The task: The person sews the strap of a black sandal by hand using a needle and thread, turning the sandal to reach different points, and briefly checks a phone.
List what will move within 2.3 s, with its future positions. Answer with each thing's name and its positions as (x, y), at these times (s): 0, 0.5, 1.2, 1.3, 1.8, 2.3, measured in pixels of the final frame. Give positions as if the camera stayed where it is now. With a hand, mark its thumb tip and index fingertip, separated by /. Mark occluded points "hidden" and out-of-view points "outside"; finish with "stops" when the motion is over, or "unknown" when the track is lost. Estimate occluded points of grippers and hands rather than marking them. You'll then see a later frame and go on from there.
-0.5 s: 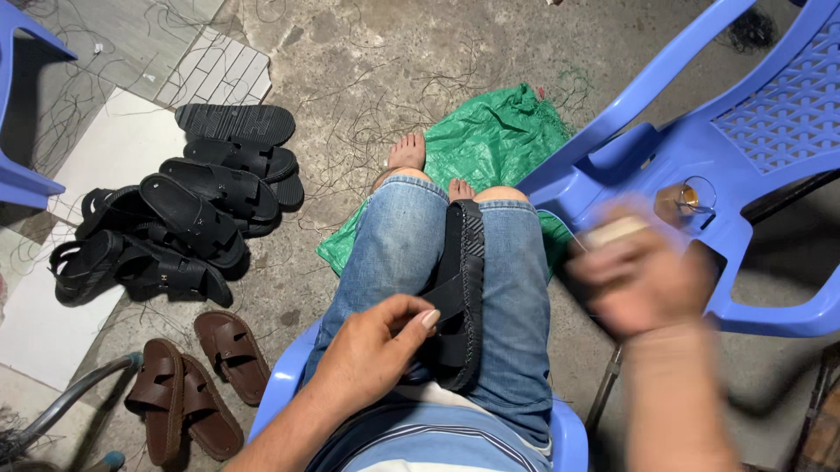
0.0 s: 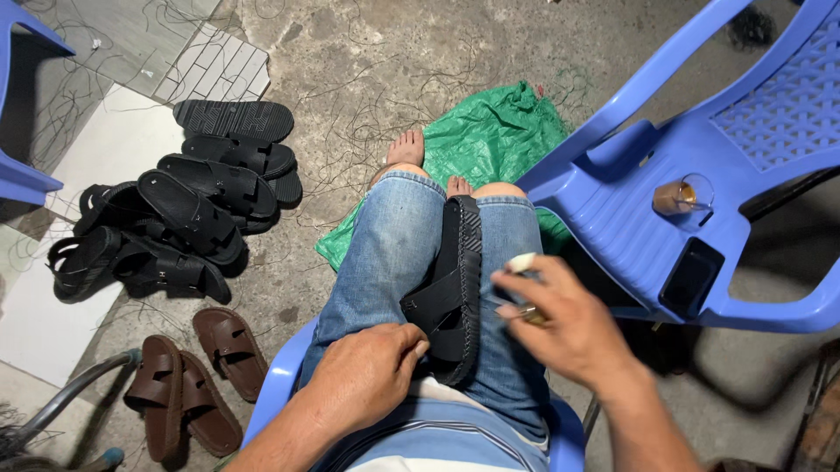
stitching awl with brass-colored handle: (529, 313) (506, 300) (514, 317) (514, 316) (522, 296) (508, 325)
left hand: (422, 348)/(417, 356) (443, 374)/(456, 390) (439, 330)/(447, 319) (437, 330)/(448, 320) (357, 308)/(353, 284) (454, 295)/(438, 325)
right hand: (505, 317)/(495, 279) (477, 298)/(481, 303) (478, 315)/(475, 314) (477, 313)/(476, 313) (523, 328)/(489, 299) (474, 335)/(482, 293)

